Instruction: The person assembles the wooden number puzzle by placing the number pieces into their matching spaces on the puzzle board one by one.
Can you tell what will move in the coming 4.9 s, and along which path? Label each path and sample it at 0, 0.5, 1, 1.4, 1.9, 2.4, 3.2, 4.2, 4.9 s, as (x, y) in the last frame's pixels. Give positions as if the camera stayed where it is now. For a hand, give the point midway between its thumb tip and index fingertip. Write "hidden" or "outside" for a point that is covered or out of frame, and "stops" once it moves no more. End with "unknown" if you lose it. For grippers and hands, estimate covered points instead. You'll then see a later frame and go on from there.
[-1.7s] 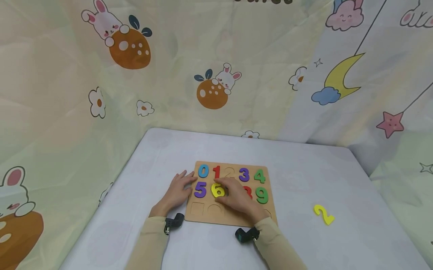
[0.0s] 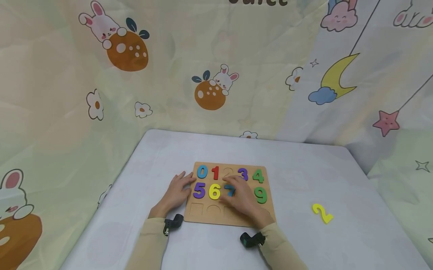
yellow number 2 piece: (322, 213) (322, 213) (322, 213) (322, 213) (322, 213) (322, 213) hidden (313, 203) (307, 201)
right hand: (222, 189) (238, 189) (254, 189) (266, 189) (280, 189) (294, 192) (315, 199) (317, 204) (308, 202)

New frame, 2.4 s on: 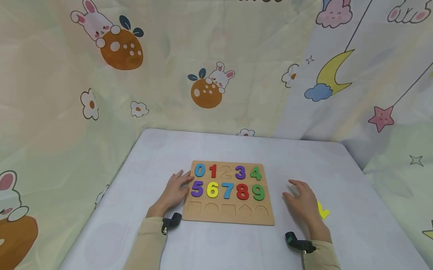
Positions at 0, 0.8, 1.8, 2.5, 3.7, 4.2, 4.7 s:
yellow number 2 piece: (323, 211) hidden (310, 200) (304, 198) (284, 192) (278, 189) (272, 186)
right hand: (291, 189) (312, 196) (314, 200) (305, 198) (286, 193) (280, 190) (273, 187)

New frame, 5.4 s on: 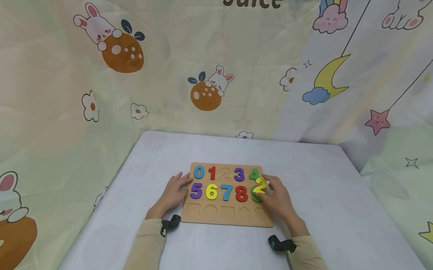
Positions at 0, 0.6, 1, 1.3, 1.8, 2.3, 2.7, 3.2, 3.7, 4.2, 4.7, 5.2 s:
yellow number 2 piece: (260, 185) (254, 185) (250, 184) (246, 182) (239, 178) (235, 176) (231, 175) (227, 175) (224, 175) stops
right hand: (261, 185) (254, 186) (250, 185) (246, 183) (239, 179) (235, 178) (231, 176) (228, 175) stops

